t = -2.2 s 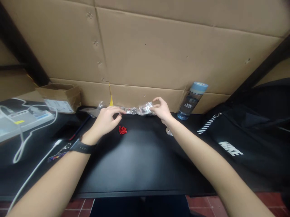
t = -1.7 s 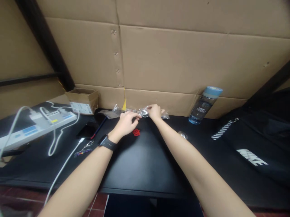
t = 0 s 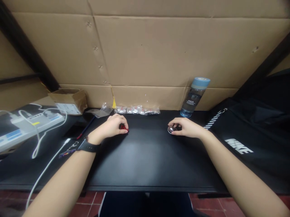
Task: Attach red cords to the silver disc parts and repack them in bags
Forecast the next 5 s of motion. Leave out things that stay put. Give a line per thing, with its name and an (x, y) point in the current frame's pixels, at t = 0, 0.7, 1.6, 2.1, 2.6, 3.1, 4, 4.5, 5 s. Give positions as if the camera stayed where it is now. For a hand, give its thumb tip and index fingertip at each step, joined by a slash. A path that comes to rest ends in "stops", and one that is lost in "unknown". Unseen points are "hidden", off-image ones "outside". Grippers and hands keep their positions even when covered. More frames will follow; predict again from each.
silver disc: (171, 129) (164, 132) (152, 129) (151, 130) stops
red cord loop: (125, 128) (127, 129) (151, 129) (149, 130) (149, 131) stops
left hand: (127, 131)/(127, 130) (126, 129)/(124, 130) (150, 131)/(151, 131) (149, 130)/(150, 132) (149, 130)/(150, 132) (150, 131)/(150, 132) (151, 133)/(151, 133) stops
right hand: (172, 133)/(169, 127) (166, 139)/(161, 130) (153, 137)/(153, 123) (151, 139)/(151, 126) (150, 140)/(151, 127) (150, 140)/(151, 128) (151, 140)/(152, 128) (151, 142)/(152, 129) (149, 141)/(151, 129)

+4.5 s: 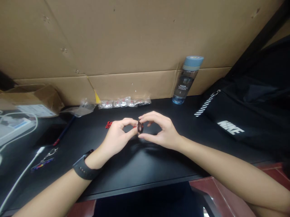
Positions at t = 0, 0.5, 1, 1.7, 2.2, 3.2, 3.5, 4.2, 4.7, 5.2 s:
red cord loop: (137, 127) (137, 126) (138, 127) (139, 127) (141, 127) (143, 125) (142, 125) (138, 125) (140, 127) (143, 126)
left hand: (141, 128)/(140, 129) (139, 128)/(139, 127) (139, 128)/(140, 127) (140, 127)/(141, 127) (142, 129)/(141, 133) (143, 126)/(143, 121) (143, 128)/(142, 117) (145, 136)/(143, 120) (144, 135)/(143, 121) (143, 136)/(141, 125)
right hand: (140, 138)/(140, 124) (138, 137)/(139, 124) (139, 136)/(141, 119) (139, 137)/(140, 122) (139, 137)/(137, 125) (141, 133)/(140, 121) (142, 133)/(140, 120) (146, 127)/(144, 127) (146, 126)/(146, 128) (148, 124)/(149, 126)

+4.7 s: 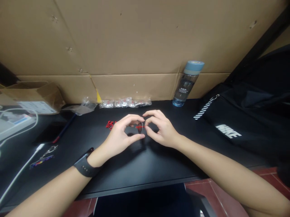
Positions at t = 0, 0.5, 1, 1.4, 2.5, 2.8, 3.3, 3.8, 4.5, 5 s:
silver disc: hidden hidden hidden hidden (164, 121) (163, 121) (160, 119) (150, 124) (146, 125) (146, 125)
red cord loop: hidden hidden hidden hidden hidden (114, 124) (121, 122) (140, 123) (144, 127) (145, 128)
left hand: (144, 136)/(144, 122) (143, 136)/(142, 126) (143, 141)/(147, 133) (143, 141)/(146, 129) (115, 126)/(115, 127) (114, 118)/(118, 119) (119, 119)/(120, 120) (138, 123)/(141, 122) (142, 128)/(144, 129) (144, 130)/(144, 131)
right hand: (147, 127)/(146, 129) (149, 125)/(149, 127) (147, 126)/(148, 128) (148, 126)/(146, 125) (168, 125)/(161, 122) (167, 125)/(160, 121) (163, 124)/(158, 118) (154, 131)/(147, 118) (148, 134)/(143, 120) (147, 135)/(143, 119)

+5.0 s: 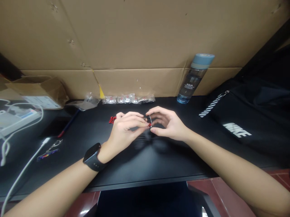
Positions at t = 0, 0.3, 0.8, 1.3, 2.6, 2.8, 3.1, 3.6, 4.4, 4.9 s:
red cord loop: (149, 124) (145, 123) (144, 123) (143, 123) (142, 122) (142, 122) (142, 122) (141, 123) (145, 123) (148, 121)
left hand: (148, 126)/(148, 128) (147, 125)/(147, 123) (145, 123)/(146, 124) (144, 124)/(145, 125) (144, 123)/(145, 124) (144, 123)/(145, 124) (143, 123)/(145, 124) (142, 123)/(144, 125) (143, 124)/(144, 126) (146, 122)/(145, 114)
right hand: (151, 132)/(147, 115) (151, 132)/(147, 115) (150, 134)/(145, 117) (147, 133)/(143, 120) (147, 132)/(143, 119) (146, 132)/(143, 119) (146, 131)/(143, 119) (146, 131)/(143, 120) (144, 130)/(144, 118) (147, 130)/(146, 114)

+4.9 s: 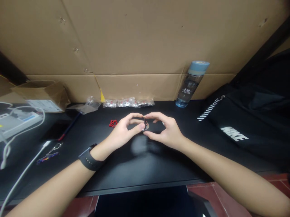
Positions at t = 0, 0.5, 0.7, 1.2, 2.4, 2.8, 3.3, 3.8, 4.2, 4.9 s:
silver disc: hidden (142, 128) (142, 128) (142, 128) (143, 127) (143, 127) (142, 126) (141, 125) (142, 124) (139, 120)
red cord loop: hidden hidden hidden hidden (143, 123) (142, 122) (142, 122) (141, 121) (140, 121) (136, 118)
silver disc: (146, 125) (145, 126) (145, 127) (147, 130) (155, 122) (151, 131) (152, 129) (151, 131) (150, 132) (151, 135)
red cord loop: (147, 124) (142, 126) (141, 126) (143, 129) (157, 120) (153, 128) (154, 127) (153, 129) (152, 130) (152, 131)
left hand: (145, 125)/(144, 117) (146, 135)/(146, 118) (146, 138)/(146, 120) (147, 139)/(148, 122) (143, 124)/(145, 121) (141, 121)/(143, 121) (141, 122)/(143, 122) (140, 121)/(142, 121) (140, 121)/(141, 120) (135, 118)/(137, 117)
right hand: (146, 133)/(145, 117) (150, 126)/(147, 127) (150, 128)/(147, 130) (151, 129)/(147, 132) (159, 119)/(157, 120) (157, 128)/(151, 129) (157, 127)/(152, 128) (156, 129)/(151, 129) (155, 130)/(153, 132) (154, 131)/(152, 133)

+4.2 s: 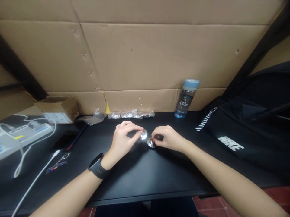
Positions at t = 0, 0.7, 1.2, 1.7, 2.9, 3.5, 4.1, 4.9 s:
silver disc: (143, 134) (141, 130) (143, 141) (143, 143) (143, 144) (143, 144) (145, 138) (147, 135)
red cord loop: (142, 131) (138, 128) (143, 137) (143, 140) (144, 142) (144, 142) (143, 136) (144, 135)
silver disc: (151, 142) (152, 145) (151, 134) (152, 134) (152, 134) (153, 134) (151, 136) (148, 135)
red cord loop: (153, 140) (153, 141) (154, 133) (155, 133) (155, 133) (156, 134) (154, 134) (151, 132)
empty clear plastic bag: (97, 116) (97, 116) (97, 116) (97, 116) (98, 116) (145, 126) stops
left hand: (142, 131)/(143, 130) (138, 128)/(139, 128) (143, 137)/(144, 136) (143, 139)/(145, 140) (98, 118)/(97, 114) (140, 136)/(146, 133) (144, 136)/(144, 138) (146, 135)/(145, 136)
right hand: (156, 140)/(154, 141) (155, 141)/(153, 143) (157, 131)/(155, 133) (158, 131)/(156, 133) (158, 130)/(156, 133) (158, 131)/(156, 134) (156, 132)/(154, 135) (149, 140)/(144, 131)

